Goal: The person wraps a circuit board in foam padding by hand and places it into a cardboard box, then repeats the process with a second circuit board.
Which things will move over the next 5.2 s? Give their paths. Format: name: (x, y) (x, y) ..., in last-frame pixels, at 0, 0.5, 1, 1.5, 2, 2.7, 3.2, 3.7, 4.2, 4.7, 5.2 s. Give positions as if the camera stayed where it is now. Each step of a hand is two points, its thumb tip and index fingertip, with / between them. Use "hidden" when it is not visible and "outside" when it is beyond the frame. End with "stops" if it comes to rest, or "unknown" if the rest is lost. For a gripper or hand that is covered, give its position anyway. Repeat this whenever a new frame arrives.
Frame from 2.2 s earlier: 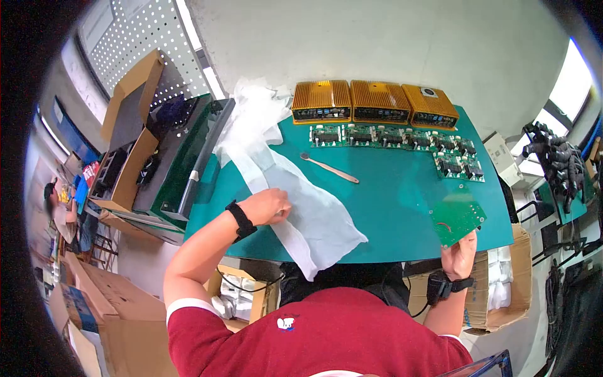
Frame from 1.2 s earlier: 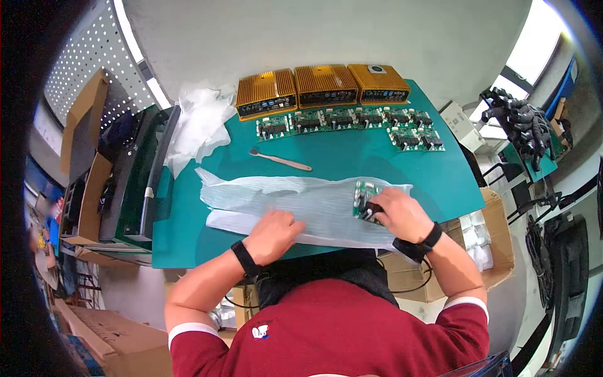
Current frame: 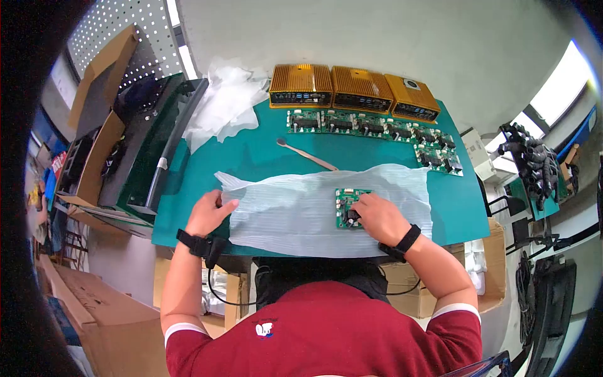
green circuit board: (352, 208) (365, 207) (370, 202) (370, 202) hidden hidden hidden hidden hidden hidden hidden
long white foam sheet: (320, 213) (322, 206) (323, 208) (307, 200) (316, 189) (356, 192) (319, 197) (308, 204) (307, 203) (296, 201) (304, 201)
left hand: (236, 203)/(222, 196) (245, 186)/(249, 188) (250, 174)/(252, 172) (268, 169)/(275, 179) (309, 163)/(317, 168) (354, 177)/(356, 184) (262, 169)/(269, 173) (286, 196)/(276, 172) (296, 200)/(289, 171) (277, 260)/(277, 263) (297, 226)/(283, 217)
right hand: (362, 219)/(357, 210) (355, 215)/(352, 211) (423, 207)/(430, 201) (338, 196)/(333, 182) (315, 196)/(310, 183) (356, 220)/(341, 199) (389, 214)/(390, 193) (337, 227)/(339, 194) (334, 229)/(330, 199) (335, 230)/(322, 206) (329, 233)/(321, 208)

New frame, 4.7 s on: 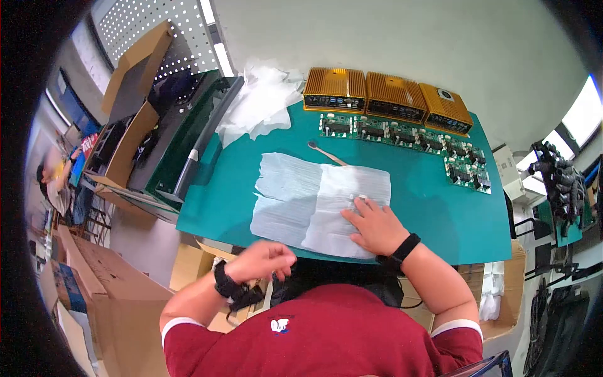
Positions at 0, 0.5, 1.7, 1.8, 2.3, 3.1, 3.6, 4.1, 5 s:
long white foam sheet: (320, 204) (327, 204) (380, 200) (382, 201) (377, 208) (374, 214) (411, 217) (442, 270) (456, 274)
left hand: (294, 259)/(294, 262) (318, 228)/(307, 218) (371, 242)/(386, 220) (374, 247)/(385, 222) (370, 284)/(386, 262) (365, 213)/(353, 203) (415, 231)/(409, 190) (451, 274)/(468, 246) (471, 257)/(473, 251)
right hand: (356, 236)/(346, 212) (349, 239)/(345, 213) (420, 189)/(413, 180) (456, 184)/(453, 173) (385, 216)/(385, 196) (397, 215)/(398, 198) (428, 232)/(431, 209) (466, 270)/(463, 253) (481, 282)/(481, 263)

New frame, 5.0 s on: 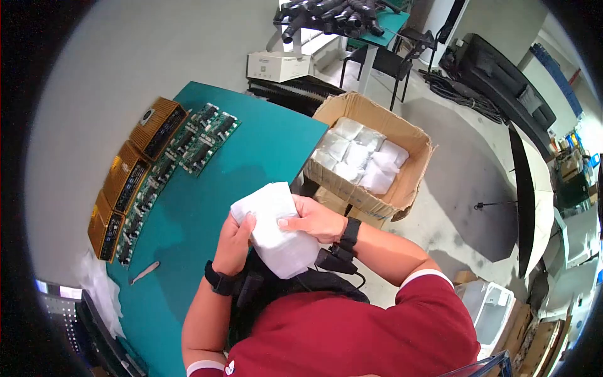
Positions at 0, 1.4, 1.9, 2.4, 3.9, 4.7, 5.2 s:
long white foam sheet: (276, 229) (378, 198) (373, 198) (378, 202) hidden hidden hidden
left hand: (252, 215)/(256, 201) (228, 235)/(218, 215) (229, 235)/(219, 216) (230, 235)/(221, 216) (177, 322)/(175, 319) (119, 363)/(113, 364) (108, 300)/(105, 297)
right hand: (281, 225)/(266, 206) (382, 189)/(380, 199) (379, 202)/(379, 210) (403, 187)/(405, 184) (380, 201)/(379, 200) (135, 256)/(119, 245) (167, 251)/(153, 240)

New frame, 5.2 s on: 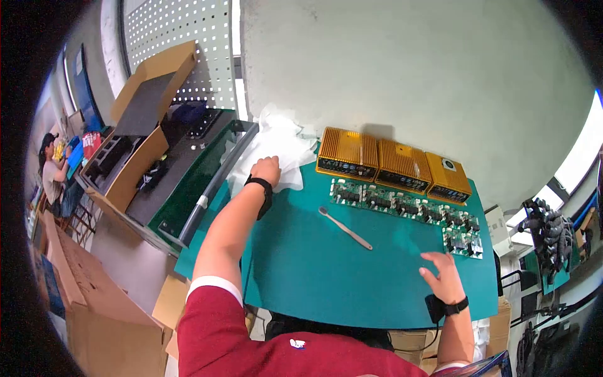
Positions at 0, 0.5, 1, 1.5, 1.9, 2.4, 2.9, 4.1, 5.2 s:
narrow white foam sheet: hidden hidden (287, 161) (294, 164) (344, 249) (345, 270) stops
wide white foam sheet: hidden hidden hidden hidden hidden hidden hidden (320, 165) (355, 247)
left hand: (277, 171)/(276, 166) (273, 171)/(269, 170) (271, 174)/(273, 165) (296, 218)/(301, 195) (315, 296)/(333, 277) (303, 270)/(313, 259) (289, 180)/(289, 169) (312, 223)/(315, 218) (314, 238)/(319, 206)
right hand: (423, 274)/(425, 257) (423, 280)/(424, 264) (418, 275)/(419, 260) (416, 280)/(417, 265) (416, 288)/(416, 273) (422, 287)/(433, 261) (427, 275)/(430, 255) (408, 278)/(409, 261) (425, 276)/(425, 258)

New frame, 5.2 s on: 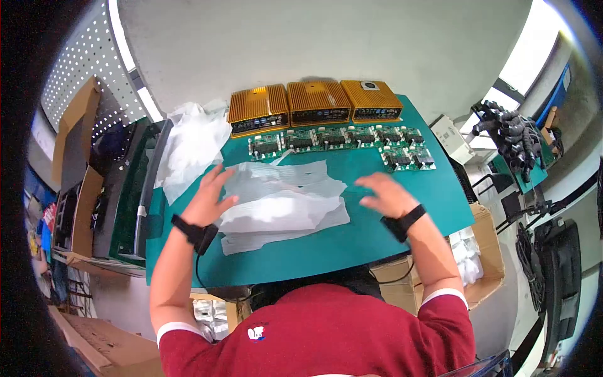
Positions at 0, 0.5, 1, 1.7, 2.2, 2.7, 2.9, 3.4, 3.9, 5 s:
wide white foam sheet: (281, 196) (262, 219) (253, 202) (275, 223) (278, 233) (253, 253) (249, 262) (257, 264) (274, 262) (270, 226)
green circuit board: (396, 159) (396, 160) (379, 181) (372, 191) (374, 185) (277, 216) (260, 234) (257, 240) stops
left hand: (235, 201)/(229, 170) (247, 274)/(253, 267) (208, 224)/(212, 224) (239, 271)/(247, 248) (258, 286)/(263, 269) (210, 274)/(202, 248) (222, 296)/(215, 265) (225, 301)/(209, 279) (213, 286)/(216, 280) (275, 266)/(278, 236)
right hand: (367, 202)/(360, 183) (405, 167)/(400, 158) (390, 192)/(387, 182) (385, 200)/(379, 190) (386, 198)/(382, 188) (297, 230)/(291, 217) (274, 245)/(270, 234) (276, 252)/(273, 241) (316, 281)/(306, 278) (300, 198)/(301, 175)

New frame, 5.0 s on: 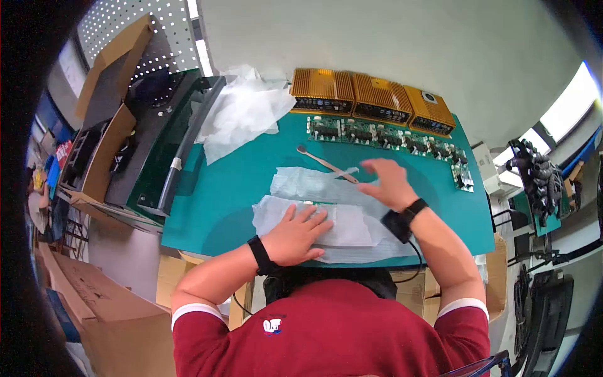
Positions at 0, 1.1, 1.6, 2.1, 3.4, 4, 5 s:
wide white foam sheet: (325, 209) (324, 223) (331, 222) (283, 218) (295, 224) (296, 220) (423, 287)
left hand: (320, 251)/(330, 221) (307, 230)/(318, 213) (303, 238)/(320, 223) (293, 249)/(303, 234) (289, 254)/(287, 231) (291, 252)/(286, 231) (412, 281)/(415, 270)
right hand: (361, 188)/(365, 166) (348, 211)/(341, 202) (378, 210)/(381, 214) (291, 205)/(297, 214) (311, 206)/(319, 200) (312, 215)/(325, 209) (432, 291)/(427, 255)

